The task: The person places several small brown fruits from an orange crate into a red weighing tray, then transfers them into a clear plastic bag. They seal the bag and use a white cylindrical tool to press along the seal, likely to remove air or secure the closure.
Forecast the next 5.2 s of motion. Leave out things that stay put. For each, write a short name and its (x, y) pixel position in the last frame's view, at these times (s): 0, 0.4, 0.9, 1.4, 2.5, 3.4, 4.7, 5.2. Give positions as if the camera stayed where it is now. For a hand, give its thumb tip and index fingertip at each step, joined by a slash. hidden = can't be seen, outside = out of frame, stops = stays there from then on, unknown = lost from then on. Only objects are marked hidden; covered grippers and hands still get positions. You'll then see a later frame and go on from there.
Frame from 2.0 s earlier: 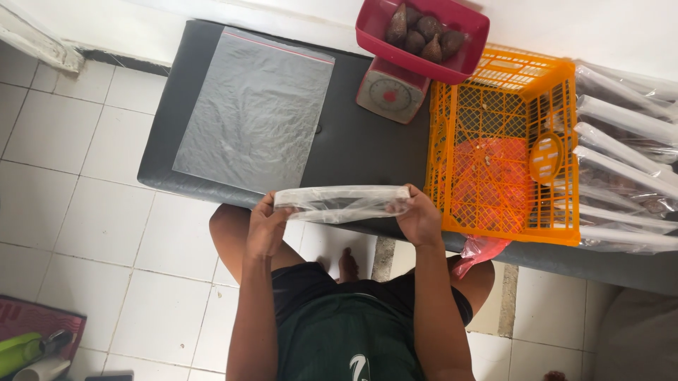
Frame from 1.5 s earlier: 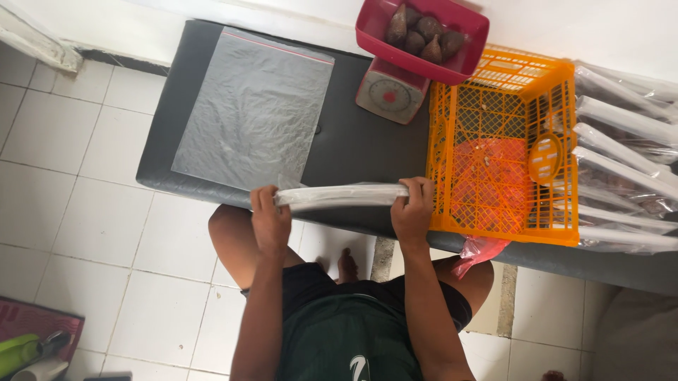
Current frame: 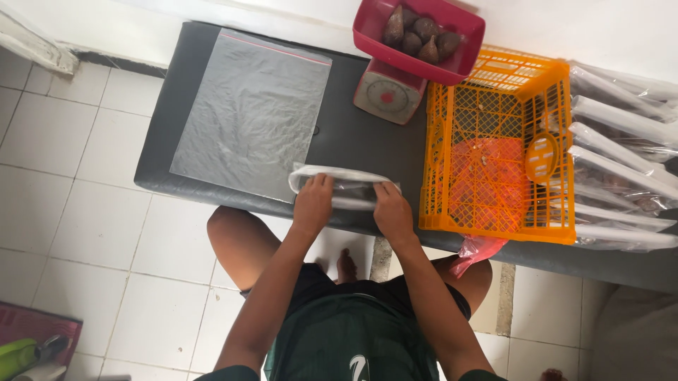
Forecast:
pointed brown fruit: (428, 51) (428, 51) (428, 51) (433, 46) (344, 187) stops
elongated brown fruit: (393, 29) (393, 29) (393, 29) (393, 29) (393, 29) (392, 27) (368, 186) (380, 186)
left hand: (326, 192)/(329, 182) (335, 199)/(343, 179) (316, 208)/(304, 179) (321, 211)/(297, 179) (314, 190)/(297, 178) (338, 179)/(304, 181) (317, 191)/(299, 179) (313, 198)/(299, 180)
right hand: (382, 198)/(375, 183) (382, 202)/(384, 177) (451, 61)/(449, 57) (443, 34)/(440, 30) (362, 169)/(359, 161) (381, 29)/(383, 28) (364, 196)/(364, 179) (383, 168)/(383, 161)

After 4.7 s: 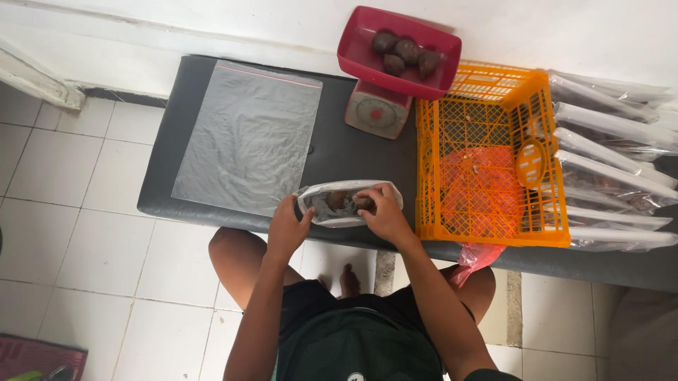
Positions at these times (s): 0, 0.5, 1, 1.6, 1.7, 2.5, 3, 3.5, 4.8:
reddish-brown fruit: (428, 64) (428, 64) (430, 64) (427, 66) (428, 66) (358, 211) (361, 205) stops
small round brown fruit: (394, 65) (394, 65) (394, 65) (394, 65) (394, 65) (394, 65) (394, 65) (395, 64) (354, 207)
left hand: (314, 208)/(296, 198) (310, 216)/(296, 199) (314, 219)/(297, 204) (315, 220)/(297, 202) (315, 220)/(296, 203) (313, 221)/(296, 206) (313, 221)/(296, 207) (313, 218)/(301, 212) (303, 208)/(291, 197)
right hand: (359, 211)/(359, 195) (375, 183)/(375, 176) (436, 64)/(439, 44) (436, 72)/(422, 55) (439, 72)/(425, 56) (362, 220)/(362, 202) (392, 149)/(395, 152) (392, 67)/(405, 56) (351, 220)/(356, 200)

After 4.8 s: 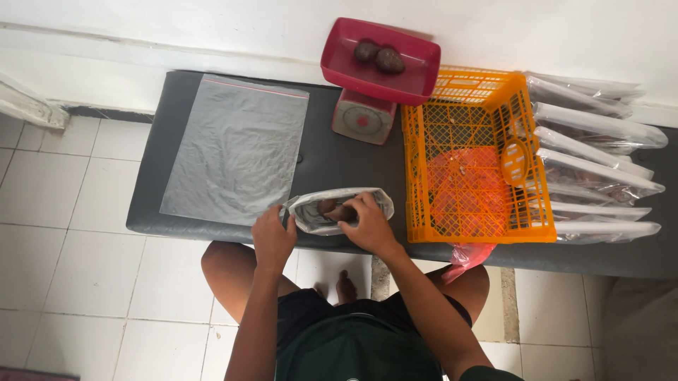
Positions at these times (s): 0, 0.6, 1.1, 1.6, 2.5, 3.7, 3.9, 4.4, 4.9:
plump brown fruit: (389, 60) (389, 60) (385, 55) (389, 52) (311, 216) (311, 216) (311, 216) (311, 216) (310, 207)
dark round brown fruit: (367, 52) (367, 52) (367, 52) (367, 52) (367, 52) (362, 89) (345, 172) (347, 198) (348, 195)
left hand: (293, 217)/(281, 207) (335, 241)/(336, 227) (334, 247)/(335, 233) (306, 255)/(308, 244) (292, 225)/(285, 216) (298, 237)/(295, 228) (300, 231)/(290, 223) (296, 219)/(287, 210) (292, 197)/(294, 203)
right hand: (341, 226)/(345, 205) (384, 148)/(392, 155) (381, 65)/(386, 42) (380, 64)/(391, 57) (335, 179)/(334, 166) (357, 103)/(366, 76) (344, 187)/(339, 163) (367, 206)/(360, 191) (386, 194)/(381, 203)

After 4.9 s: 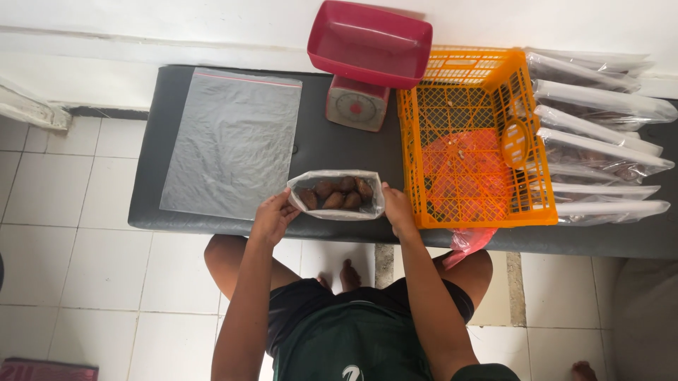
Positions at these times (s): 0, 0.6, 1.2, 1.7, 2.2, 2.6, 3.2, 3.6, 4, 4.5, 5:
clear plastic zip bag: (336, 195) (329, 201) (315, 210) (312, 218) (311, 217) (313, 218) (314, 221) (317, 222) (312, 199) (316, 203) (322, 204)
left hand: (289, 188)/(292, 194) (294, 203)/(288, 195) (249, 218)/(249, 207) (255, 218)/(256, 215) (257, 219)/(258, 215) (250, 212)/(258, 210) (257, 218)/(262, 213) (271, 216)/(266, 211) (244, 208)/(243, 197) (264, 204)/(258, 201) (269, 209)/(278, 215)
right hand: (385, 183)/(380, 191) (378, 199)/(375, 198) (382, 206)/(383, 195) (377, 183)/(361, 163) (381, 179)/(359, 169) (376, 189)/(371, 182) (365, 205)/(359, 208) (363, 212)/(366, 208) (384, 188)/(383, 187) (373, 202)/(374, 194) (366, 183)/(369, 183)

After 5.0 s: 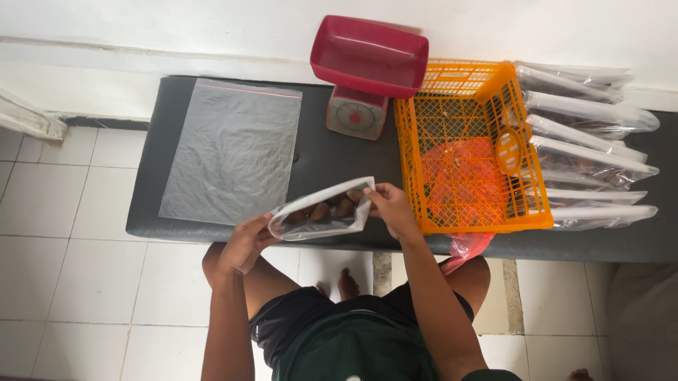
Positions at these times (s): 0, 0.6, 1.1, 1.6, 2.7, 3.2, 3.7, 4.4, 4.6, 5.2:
clear plastic zip bag: (322, 210) (319, 216) (320, 208) (323, 215) (328, 211) (327, 207) (329, 208) (332, 199) (332, 204) (336, 203)
left hand: (271, 214)/(279, 220) (256, 225)/(254, 223) (264, 216)/(266, 208) (255, 220)/(254, 215) (252, 217)/(253, 211) (255, 202)/(261, 204) (254, 215)/(252, 210) (265, 211)/(264, 201) (253, 210)/(251, 203) (252, 209)/(258, 201)
right hand: (365, 189)/(367, 189) (384, 195)/(377, 193) (382, 189)/(378, 185) (397, 192)/(393, 187) (407, 191)/(404, 185) (404, 189)/(394, 185) (404, 197)/(403, 191) (403, 192)/(402, 186) (411, 188)/(413, 183) (419, 185)/(410, 182)

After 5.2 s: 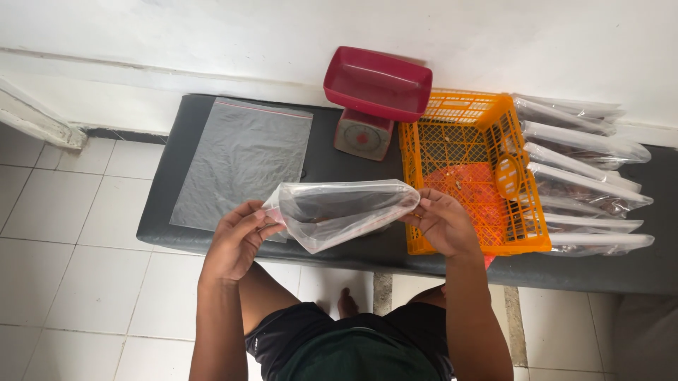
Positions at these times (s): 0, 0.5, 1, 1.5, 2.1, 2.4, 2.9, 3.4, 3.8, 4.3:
clear plastic zip bag: (342, 214) (347, 211) (348, 202) (350, 208) (355, 208) (354, 205) (310, 140) (268, 133) (273, 174) (279, 177)
left hand: (263, 215)/(269, 209) (261, 205)/(263, 199) (261, 210)/(267, 200) (262, 205)/(261, 200) (260, 215)/(266, 203) (279, 208)/(273, 199) (187, 90)/(195, 87) (189, 171)/(193, 170) (237, 223)/(233, 208) (278, 162)/(265, 144)
right hand: (421, 200)/(413, 197) (437, 196)/(438, 194) (434, 197)/(426, 189) (443, 197)/(443, 190) (457, 195)/(443, 186) (434, 194)/(436, 187) (407, 64)/(401, 76) (356, 133)/(350, 131) (343, 201)/(341, 198) (280, 162)/(282, 141)

